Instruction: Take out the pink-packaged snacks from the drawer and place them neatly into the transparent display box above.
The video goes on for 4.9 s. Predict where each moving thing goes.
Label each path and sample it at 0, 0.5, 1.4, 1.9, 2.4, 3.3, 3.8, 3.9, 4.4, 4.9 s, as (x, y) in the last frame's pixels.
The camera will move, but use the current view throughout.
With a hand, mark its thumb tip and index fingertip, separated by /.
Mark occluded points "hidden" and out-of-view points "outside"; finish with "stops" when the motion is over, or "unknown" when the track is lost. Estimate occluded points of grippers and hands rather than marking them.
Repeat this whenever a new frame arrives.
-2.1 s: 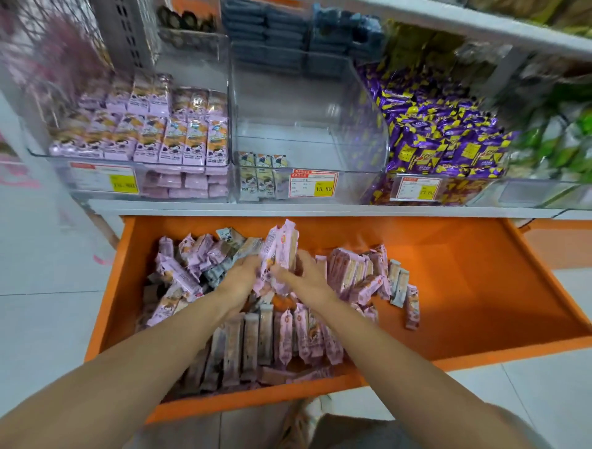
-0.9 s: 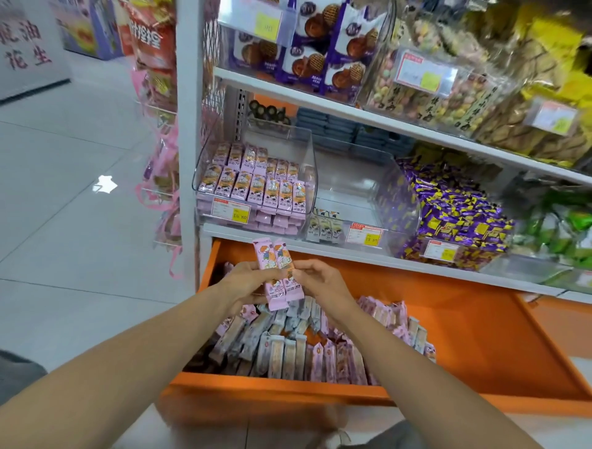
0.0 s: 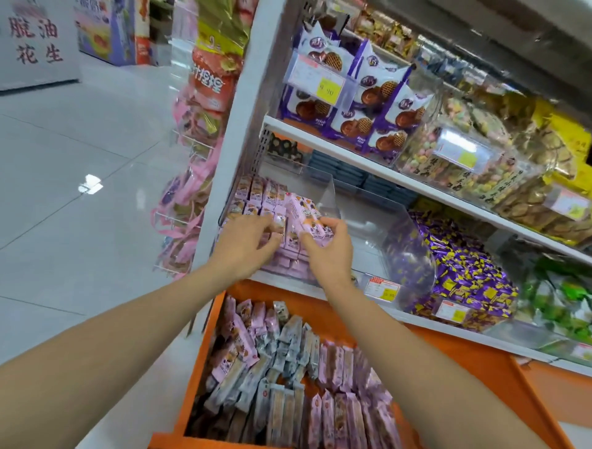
pair of pink snack packs: (307, 220) (308, 193) (295, 199) (297, 203) stops
pink snack pack: hidden hidden hidden hidden hidden (352, 386) (335, 357) (331, 351) (303, 333) (267, 313)
pink snack pack: hidden hidden hidden hidden hidden (390, 402) (363, 384) (356, 372) (336, 348) (298, 317)
left hand: (283, 232)/(276, 235) (253, 251)/(264, 234) (249, 257)/(261, 239) (315, 321)/(312, 318) (333, 398)/(334, 392) (352, 374)/(344, 360) (321, 354)/(330, 344) (318, 350)/(328, 339) (306, 322)/(303, 323) (292, 302)/(281, 311)
right hand: (303, 233)/(319, 219) (297, 196)/(314, 193) (291, 202)/(297, 196) (353, 287)/(348, 293) (374, 402)/(384, 390) (376, 379)/(371, 375) (345, 364)/(349, 351) (340, 364)/(346, 345) (325, 347)/(329, 340) (291, 324)/(296, 303)

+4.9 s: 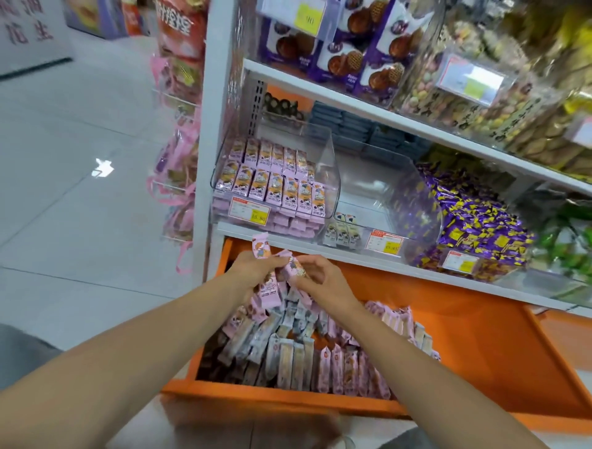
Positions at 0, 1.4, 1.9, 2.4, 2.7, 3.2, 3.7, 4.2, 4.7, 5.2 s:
pink snack pack: (265, 270) (256, 188) (248, 183) (241, 179) (240, 177) (261, 183) (305, 178) (317, 190) (323, 199) (323, 199)
pink snack pack: (295, 271) (301, 200) (313, 179) (316, 172) (316, 169) stops
left hand: (290, 259)/(280, 267) (262, 192)/(252, 181) (247, 178)/(239, 174) (240, 174)/(237, 173) (239, 173)/(236, 171) (246, 180)/(252, 175) (255, 215)/(262, 200) (252, 223)/(263, 203) (301, 242)/(309, 242) (321, 340)/(327, 331)
right hand: (289, 279)/(294, 260) (303, 207)/(313, 202) (309, 183)/(320, 179) (308, 175)/(315, 178) (311, 178)/(311, 185) (267, 175)/(271, 176) (305, 184)/(314, 181) (315, 194)/(325, 194) (340, 224)/(337, 229) (367, 339)/(369, 332)

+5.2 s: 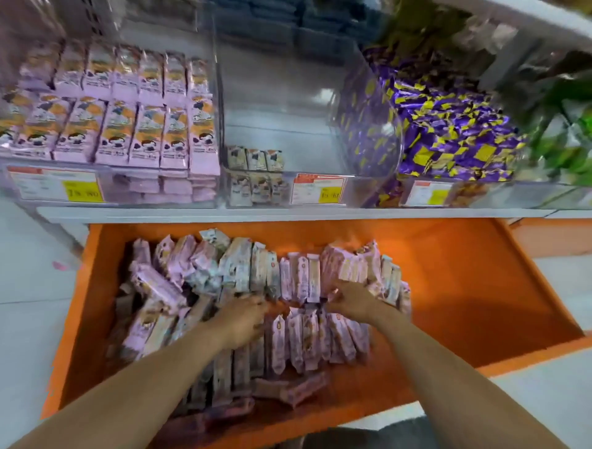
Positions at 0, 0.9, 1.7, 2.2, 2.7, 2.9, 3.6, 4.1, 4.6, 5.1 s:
pair of pink snack packs: hidden (306, 332) (280, 319) (270, 309) (248, 303) (225, 305) (144, 258) (136, 126) (153, 120) (143, 126)
left hand: (266, 319)/(274, 303) (288, 330)/(282, 315) (266, 276)/(256, 287) (263, 299)/(257, 298) (243, 299)/(233, 291) (223, 299)/(211, 295) (137, 253)/(126, 252) (47, 144)/(61, 139) (86, 212)/(84, 160) (115, 185)/(115, 127)
right hand: (322, 304)/(326, 292) (316, 303)/(319, 295) (267, 313)/(276, 285) (268, 280)/(284, 269) (245, 291)/(251, 279) (227, 297)/(226, 284) (118, 320)/(139, 245) (105, 159)/(140, 107) (124, 135)/(167, 115) (166, 165)/(160, 131)

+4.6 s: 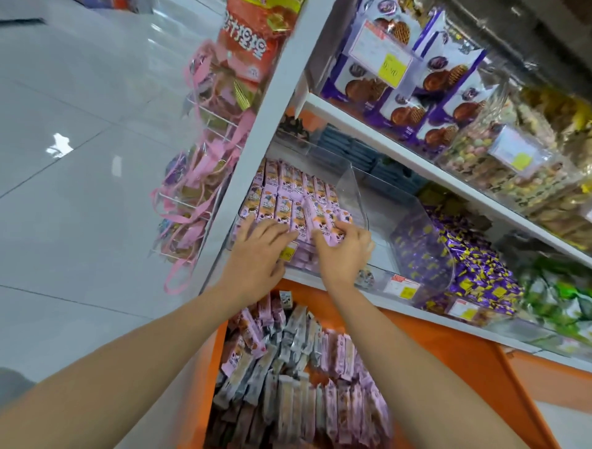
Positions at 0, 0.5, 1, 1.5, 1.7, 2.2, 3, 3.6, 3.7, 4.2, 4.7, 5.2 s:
pink snack pack: hidden hidden hidden hidden hidden hidden (319, 428) (323, 403) (321, 397) (305, 377) (299, 355) (294, 316)
pink snack pack: hidden hidden hidden hidden hidden hidden (330, 433) (335, 413) (335, 411) (328, 374) (314, 354) (309, 314)
left hand: (278, 263)/(292, 235) (312, 255)/(322, 225) (320, 254)/(328, 229) (340, 291)/(345, 287) (335, 332)/(334, 330) (329, 382)/(334, 373) (327, 400)/(343, 381) (339, 390)/(334, 377) (339, 380)/(334, 370) (339, 335)/(320, 342) (335, 352)/(313, 335) (327, 328)/(314, 321)
right hand: (315, 227)/(336, 222) (339, 252)/(342, 233) (335, 242)/(338, 224) (369, 282)/(361, 280) (371, 318)/(363, 316) (348, 385)/(351, 381) (345, 407)/(343, 390) (350, 396)/(346, 378) (351, 393)/(347, 376) (351, 360)/(350, 344) (338, 337)/(339, 329) (315, 359)/(335, 321)

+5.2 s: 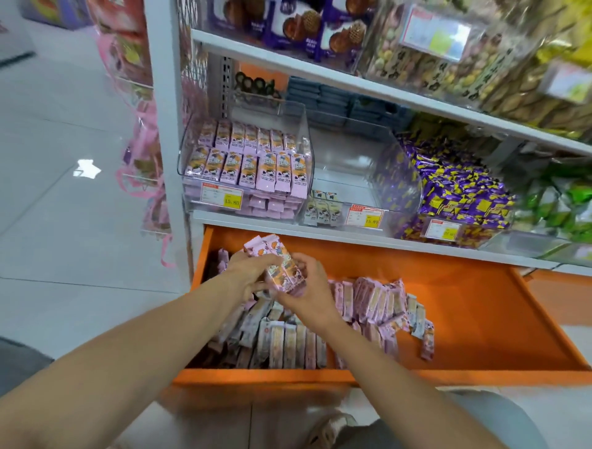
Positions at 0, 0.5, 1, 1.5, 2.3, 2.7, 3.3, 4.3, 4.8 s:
pink snack pack: (268, 264) (255, 182) (239, 160) (236, 163) stops
pink snack pack: (285, 260) (276, 184) (256, 157) (252, 157) (252, 166) stops
pair of pink snack packs: hidden hidden hidden hidden hidden hidden (352, 298) (339, 286) (308, 269)
left hand: (284, 264)/(273, 260) (226, 183)/(228, 188) (209, 205)/(216, 181) (205, 200)/(217, 182) (323, 297)/(324, 293) (341, 312)/(334, 310) (344, 306)/(343, 308) (340, 296)/(337, 289) (312, 275)/(306, 273)
right hand: (272, 291)/(290, 256) (260, 200)/(281, 177) (226, 157)/(254, 152) (228, 164)/(244, 162) (372, 286)/(367, 288) (369, 301)/(379, 300) (367, 299)/(375, 298) (350, 292)/(350, 281) (320, 276)/(317, 274)

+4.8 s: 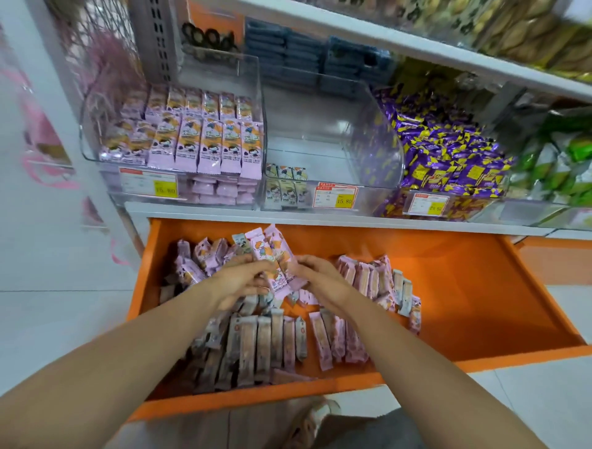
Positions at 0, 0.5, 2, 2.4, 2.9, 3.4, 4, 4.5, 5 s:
pair of pink snack packs: (275, 261) (239, 261) (124, 130) (128, 136) (127, 137) (127, 137) hidden hidden hidden
pink snack pack: hidden hidden hidden hidden hidden hidden (304, 274) (304, 274) (323, 278)
left hand: (278, 268)/(272, 266) (244, 259)/(241, 261) (103, 196)/(74, 137) (102, 194)/(79, 135) (123, 199)/(121, 162) (252, 278)/(262, 259) (281, 287)/(270, 283) (312, 297)/(314, 280) (333, 295)/(330, 294)
right hand: (288, 268)/(285, 266) (255, 271)/(253, 261) (98, 125)/(140, 121) (98, 140)/(133, 122) (177, 160)/(165, 154) (300, 248)/(298, 249) (339, 286)/(348, 269) (354, 285)/(362, 266) (352, 280)/(352, 270)

